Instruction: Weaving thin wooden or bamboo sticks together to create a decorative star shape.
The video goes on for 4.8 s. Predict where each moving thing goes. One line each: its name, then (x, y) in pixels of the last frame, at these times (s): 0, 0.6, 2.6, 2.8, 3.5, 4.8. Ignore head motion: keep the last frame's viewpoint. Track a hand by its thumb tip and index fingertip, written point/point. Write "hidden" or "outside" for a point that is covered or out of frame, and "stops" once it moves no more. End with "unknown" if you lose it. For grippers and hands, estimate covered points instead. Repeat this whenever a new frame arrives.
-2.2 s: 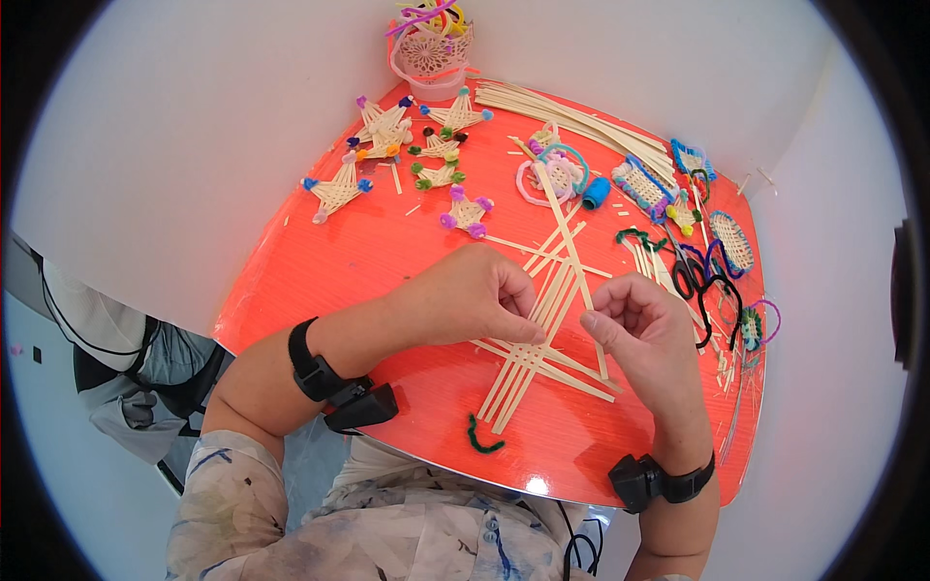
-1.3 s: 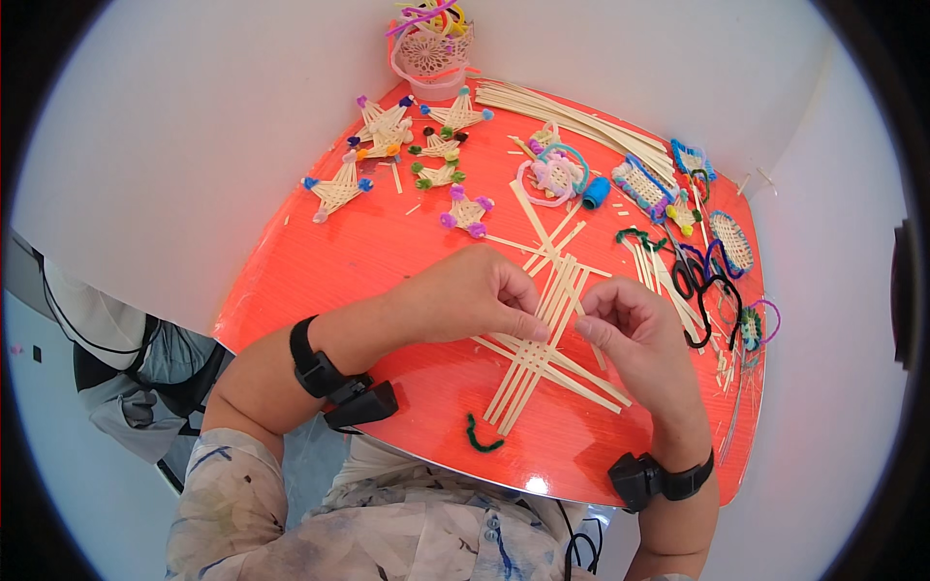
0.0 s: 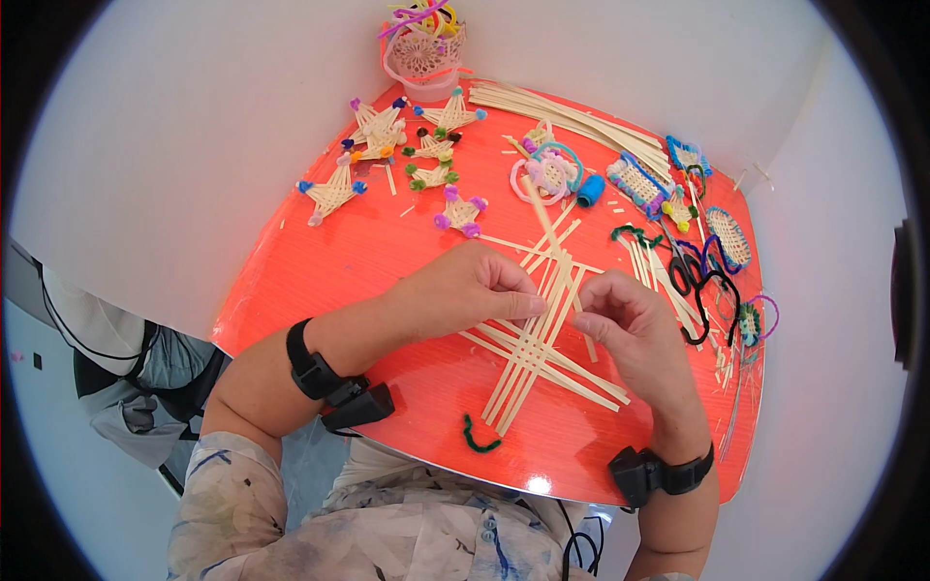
woven bamboo stick lattice: (529, 352) (563, 303) (545, 302) (546, 300) (550, 304) (575, 340)
single thin bamboo stick: (567, 267) (598, 251) (559, 290) (560, 288) (565, 292) (582, 352)
left hand: (539, 307)/(537, 319) (525, 223)/(533, 215) (552, 309)/(559, 284) (554, 309)/(558, 286) (560, 305)/(559, 289) (540, 357)/(559, 316)
right hand: (574, 321)/(583, 308) (602, 297)/(603, 300) (570, 318)/(568, 321) (568, 313)/(566, 319) (570, 312)/(571, 321) (588, 364)/(607, 335)

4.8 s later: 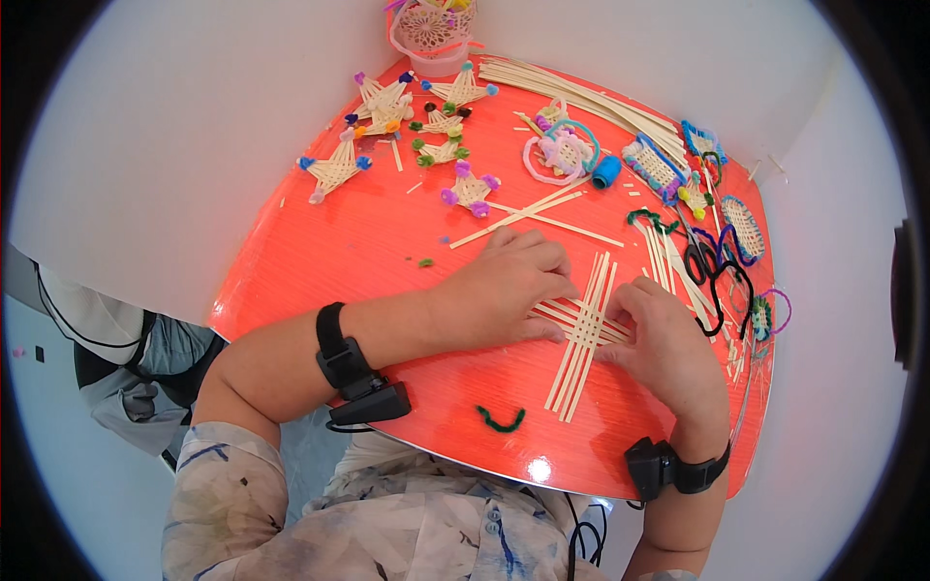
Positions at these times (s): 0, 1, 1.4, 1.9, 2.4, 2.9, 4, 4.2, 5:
single thin bamboo stick: (594, 340) (592, 341) (592, 341) (593, 341) (592, 343) (591, 342) (599, 316) (593, 319) (590, 321)
right hand: (600, 352)/(621, 323) (601, 346)/(618, 328) (601, 346)/(618, 328) (601, 344)/(620, 328) (601, 346)/(618, 329) (601, 347)/(617, 331) (610, 320)/(610, 300) (604, 325)/(610, 305) (596, 325)/(605, 307)

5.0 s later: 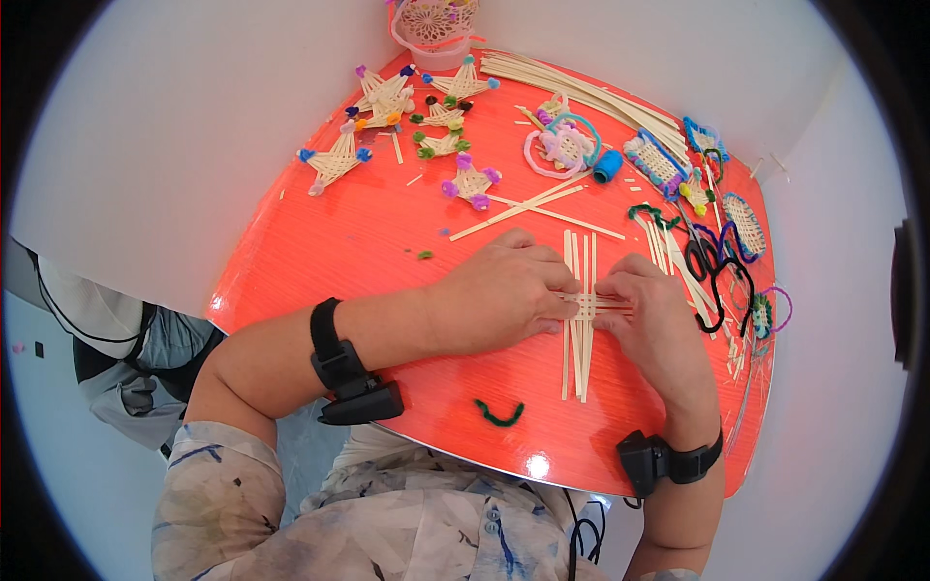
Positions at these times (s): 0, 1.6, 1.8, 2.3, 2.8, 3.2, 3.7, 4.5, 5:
left hand: (545, 333)/(573, 311) (543, 323)/(563, 295) (547, 324)/(564, 300) (543, 332)/(555, 319) stops
right hand: (597, 319)/(606, 301) (578, 323)/(581, 286) stops

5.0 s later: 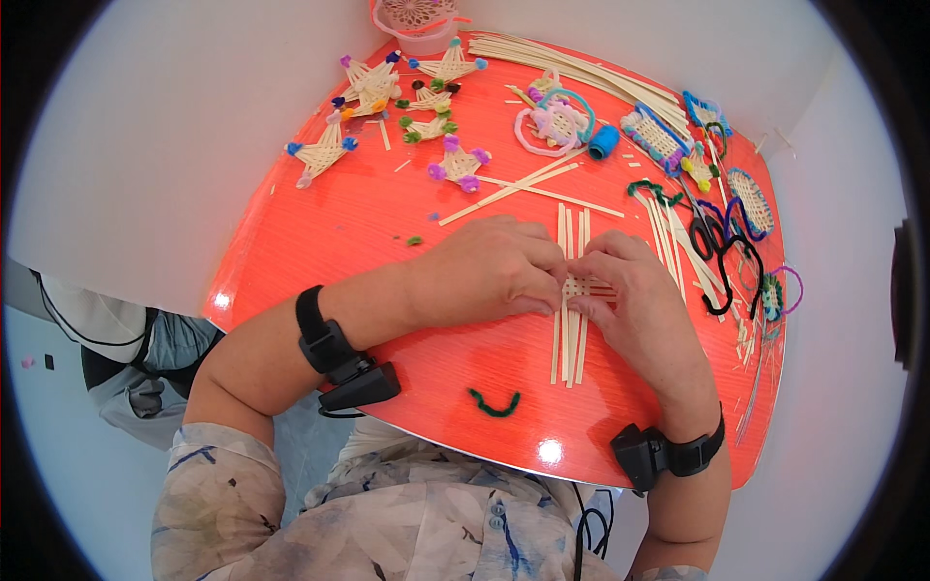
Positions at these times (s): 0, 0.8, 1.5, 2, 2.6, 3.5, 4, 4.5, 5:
left hand: (545, 315)/(551, 304) (545, 311)/(554, 304) (543, 274)/(557, 267) (535, 272)/(557, 266) (538, 272)/(554, 267) (540, 270)/(557, 262) (536, 267)/(554, 265) (544, 268)/(554, 265) (546, 264)/(554, 262)

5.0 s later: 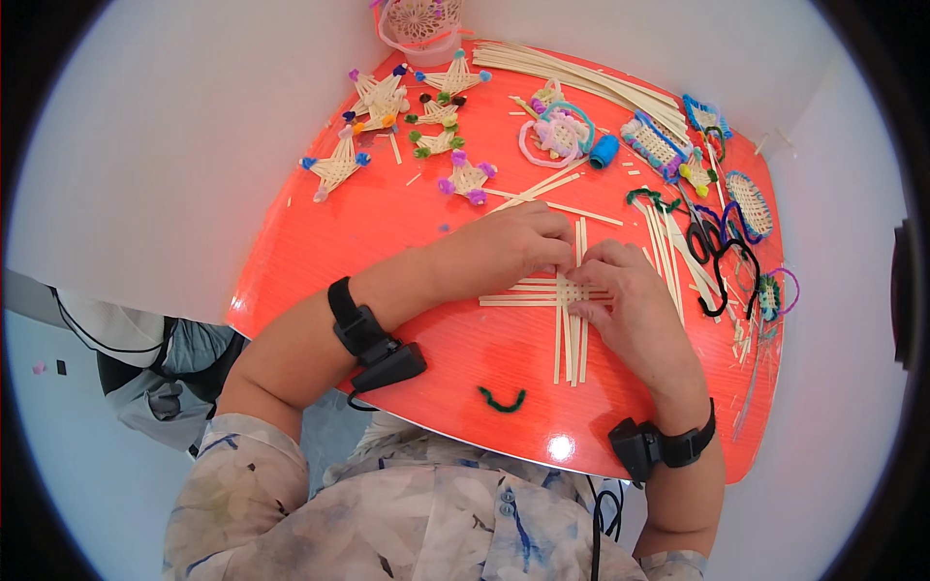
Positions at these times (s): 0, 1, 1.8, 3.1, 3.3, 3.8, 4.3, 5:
left hand: (550, 270)/(557, 269) (542, 310)/(558, 309) (534, 309)/(560, 309) (543, 301)/(552, 289) (544, 301)/(551, 290) (538, 319)/(549, 317) (539, 318)/(550, 318) (534, 277)/(554, 273)

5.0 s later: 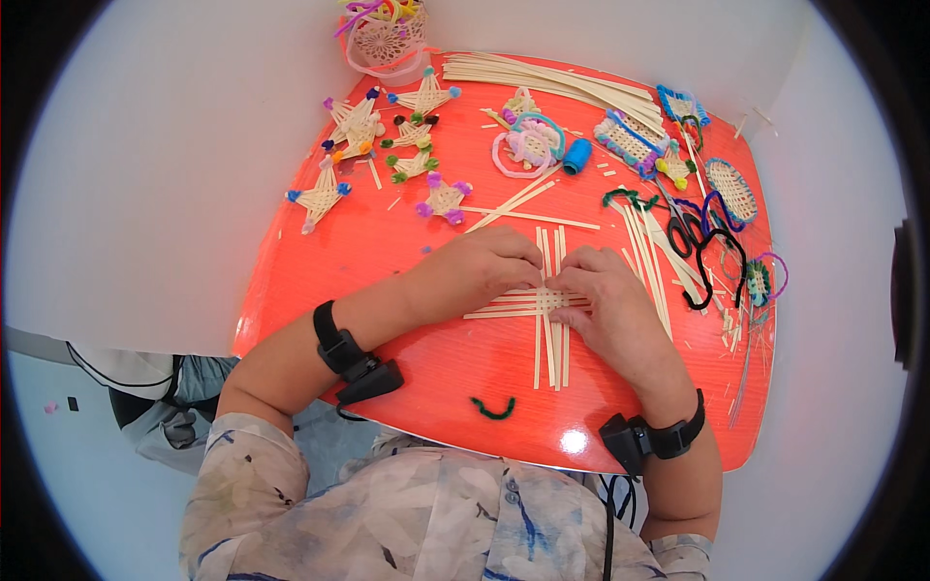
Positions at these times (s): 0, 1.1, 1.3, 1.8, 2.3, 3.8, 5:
left hand: (517, 287)/(536, 281) (521, 287)/(534, 282) (521, 286)/(535, 281) (521, 285)/(536, 282) (517, 284)/(535, 281) (520, 331)/(534, 290) (531, 329)/(539, 290)

